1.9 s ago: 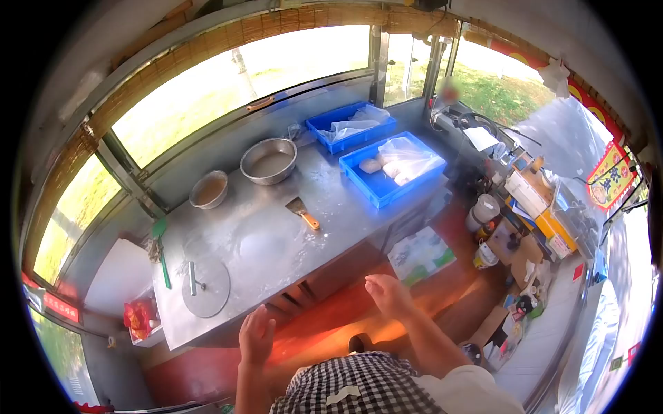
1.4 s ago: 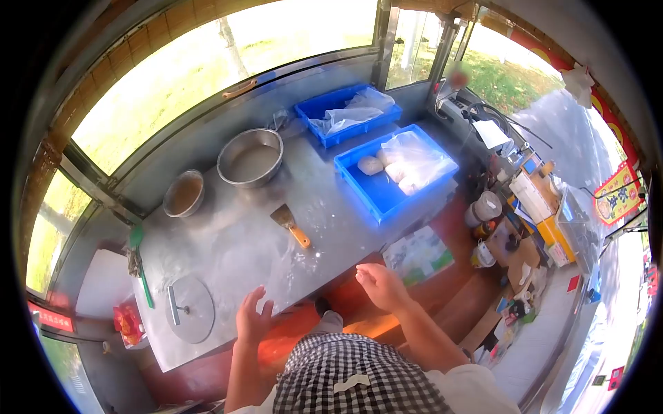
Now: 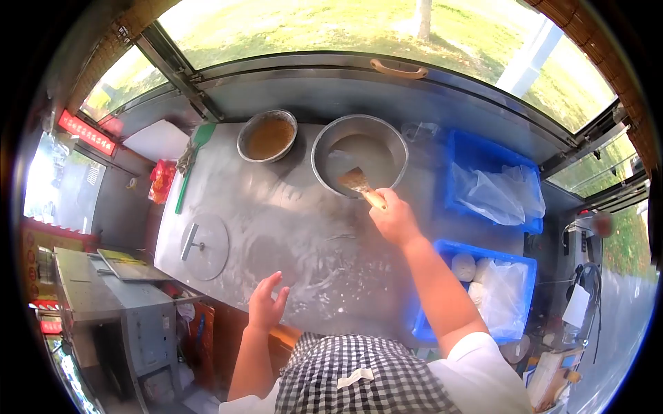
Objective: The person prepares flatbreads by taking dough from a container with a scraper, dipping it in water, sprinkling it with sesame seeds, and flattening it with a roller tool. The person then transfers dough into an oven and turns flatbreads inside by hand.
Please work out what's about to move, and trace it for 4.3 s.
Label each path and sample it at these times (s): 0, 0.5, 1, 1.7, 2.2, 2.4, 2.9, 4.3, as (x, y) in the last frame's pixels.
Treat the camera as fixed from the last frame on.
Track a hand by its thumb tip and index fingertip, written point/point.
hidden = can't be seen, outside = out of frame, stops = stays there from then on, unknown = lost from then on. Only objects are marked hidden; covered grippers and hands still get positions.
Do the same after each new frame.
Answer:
metal scraper with orange handle: (363, 187) (380, 188) (465, 292) (506, 278) (503, 273) (502, 273) (498, 271) (486, 278)
left hand: (286, 290)/(279, 274) (314, 277)/(312, 260) (408, 279)/(414, 264) (453, 288)/(459, 278) (453, 287)/(458, 278) (453, 287)/(458, 278) (454, 286)/(458, 279) (469, 282)/(464, 253)
right hand: (374, 209)/(377, 196) (389, 206)/(393, 194) (471, 312)/(475, 301) (510, 290)/(513, 281) (509, 283)/(511, 275) (508, 282)/(510, 273) (501, 276)/(505, 268) (494, 285)/(493, 281)

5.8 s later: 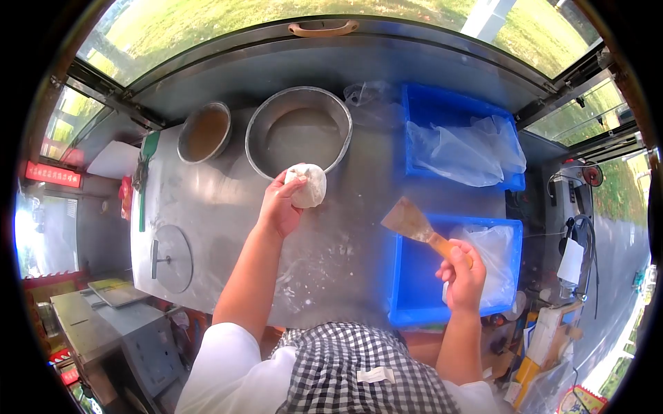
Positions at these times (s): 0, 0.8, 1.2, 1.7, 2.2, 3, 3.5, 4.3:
metal scraper with orange handle: (426, 233) (414, 226) (417, 225) (411, 220) (350, 241) (303, 257) (325, 245) (313, 246)
white piece of dough: (306, 185) (299, 140) (315, 154) (287, 154) (221, 247) (221, 249) (224, 252) (206, 256)
left hand: (303, 178)/(303, 165) (298, 152)/(290, 131) (318, 163)/(306, 148) (278, 154)/(274, 142) (224, 247)/(211, 235) (223, 250)/(211, 231) (233, 248)/(221, 229) (199, 255)/(189, 239)
right hand: (456, 247)/(450, 242) (439, 236)/(435, 233) (443, 236)/(439, 233) (435, 232)/(429, 230) (371, 252)/(369, 247) (310, 268)/(314, 261) (327, 266)/(336, 255) (209, 262)/(203, 239)

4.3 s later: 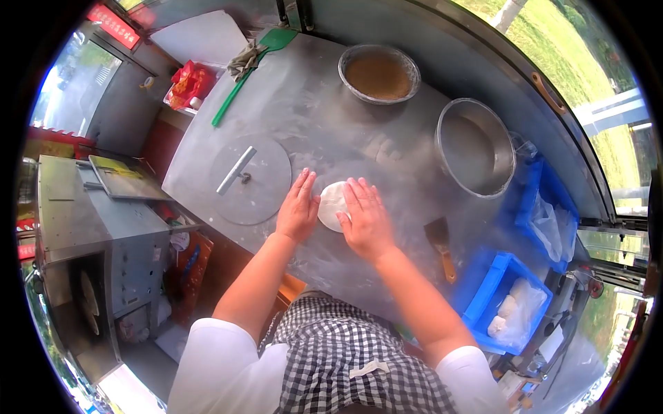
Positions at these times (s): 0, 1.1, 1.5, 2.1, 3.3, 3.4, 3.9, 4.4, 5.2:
left hand: (318, 198)/(313, 173) (305, 204)/(308, 185) (306, 203)/(308, 185) (306, 203)/(308, 184) (312, 201)/(316, 186) (334, 200)/(340, 181) (362, 214)/(366, 184) (357, 249)/(369, 223) (369, 242)/(375, 210)
right hand: (343, 215)/(351, 187) (353, 165)/(342, 170) (395, 57)/(386, 60) (385, 83)/(369, 86) (363, 202)/(350, 206) (381, 200)/(367, 203) (406, 216)/(392, 217) (409, 217)/(395, 218) (407, 222)/(395, 221)

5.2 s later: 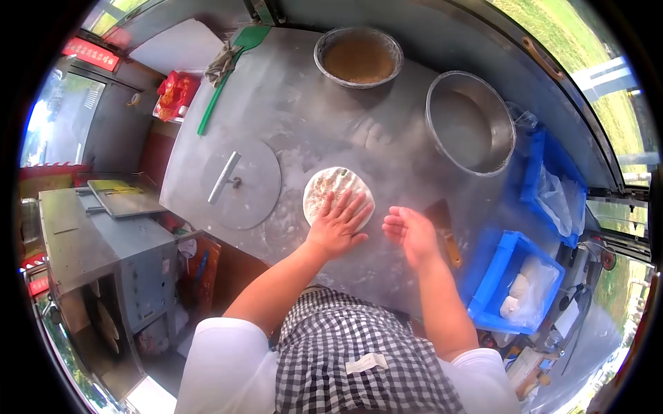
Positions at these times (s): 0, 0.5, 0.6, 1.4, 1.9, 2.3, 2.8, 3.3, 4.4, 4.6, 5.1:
round metal dough press with handle: (240, 183) (240, 183) (240, 183) (240, 183) (240, 183) (240, 183) (240, 183) (240, 183) (333, 208) stops
left hand: (366, 233)/(369, 199) (349, 251)/(350, 216) (344, 251)/(343, 217) (307, 216)/(294, 187) (305, 223)/(299, 198) (305, 221)/(300, 197) (304, 219)/(298, 197) (234, 193)/(216, 177) (314, 196)/(311, 185) (312, 182)/(309, 165) (333, 194)/(323, 162)
right hand: (403, 210)/(391, 210) (365, 191)/(353, 195) (361, 192)/(350, 194) (329, 164)/(320, 169) (403, 125)/(395, 123) (460, 133)/(464, 129) (349, 182)/(346, 177) (385, 192)/(388, 179) (393, 214)/(399, 197) (363, 205)/(368, 182) (349, 201)/(358, 174)

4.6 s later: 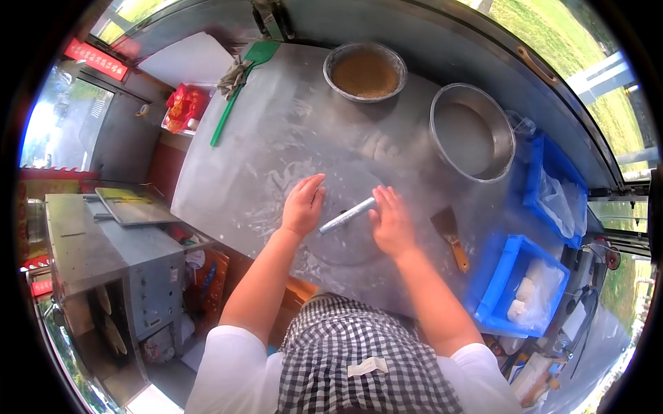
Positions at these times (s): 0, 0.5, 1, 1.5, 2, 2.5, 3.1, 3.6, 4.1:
left hand: (325, 191)/(321, 176) (344, 204)/(334, 173) (344, 200)/(334, 170) (341, 206)/(331, 176) (337, 213)/(329, 182) (340, 209)/(324, 180) (340, 206)/(325, 176) (339, 208)/(328, 181) (336, 213)/(331, 184)
right hand: (373, 213)/(377, 191) (360, 210)/(368, 184) (355, 201)/(366, 173) (357, 210)/(368, 181) (354, 215)/(363, 189) (359, 217)/(366, 190) (353, 205)/(363, 179) (355, 203)/(365, 176) (357, 210)/(368, 181)

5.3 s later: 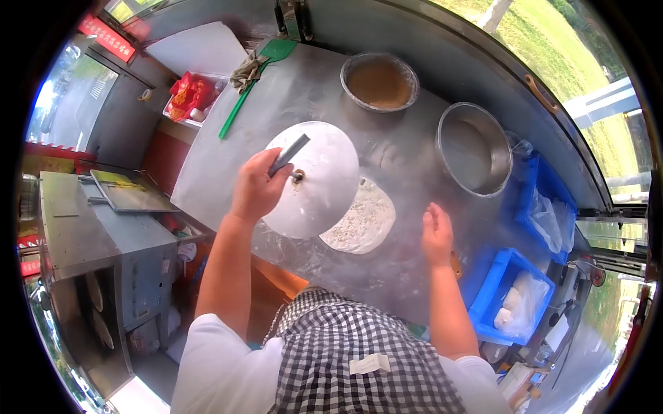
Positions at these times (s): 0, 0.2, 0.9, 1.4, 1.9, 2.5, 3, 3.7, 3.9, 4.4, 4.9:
white piece of dough: (358, 215) (358, 215) (345, 213) (343, 217) (316, 258) (234, 324) (136, 332) (106, 356) (108, 361) (108, 379) (104, 374)
round metal dough press with handle: (306, 180) (256, 186) (249, 188) (249, 188) (249, 188) (249, 188) (249, 188) hidden hidden hidden hidden
left hand: (290, 169)/(286, 158) (252, 174)/(248, 170) (228, 204)/(213, 189) (312, 231)/(305, 215) (318, 243)/(331, 231) (291, 289)/(294, 276) (123, 319)/(117, 307) (99, 350)/(96, 348) (104, 353)/(99, 353) (109, 369)/(104, 365) (108, 362)/(105, 359)
right hand: (427, 215)/(431, 204) (396, 213)/(402, 201) (375, 200)/(381, 199) (364, 197)/(367, 200) (320, 296)/(330, 290) (269, 357)/(265, 342) (186, 367)/(178, 355) (113, 326)/(112, 323) (107, 337)/(105, 332) (109, 348)/(102, 342) (103, 347)/(101, 343)

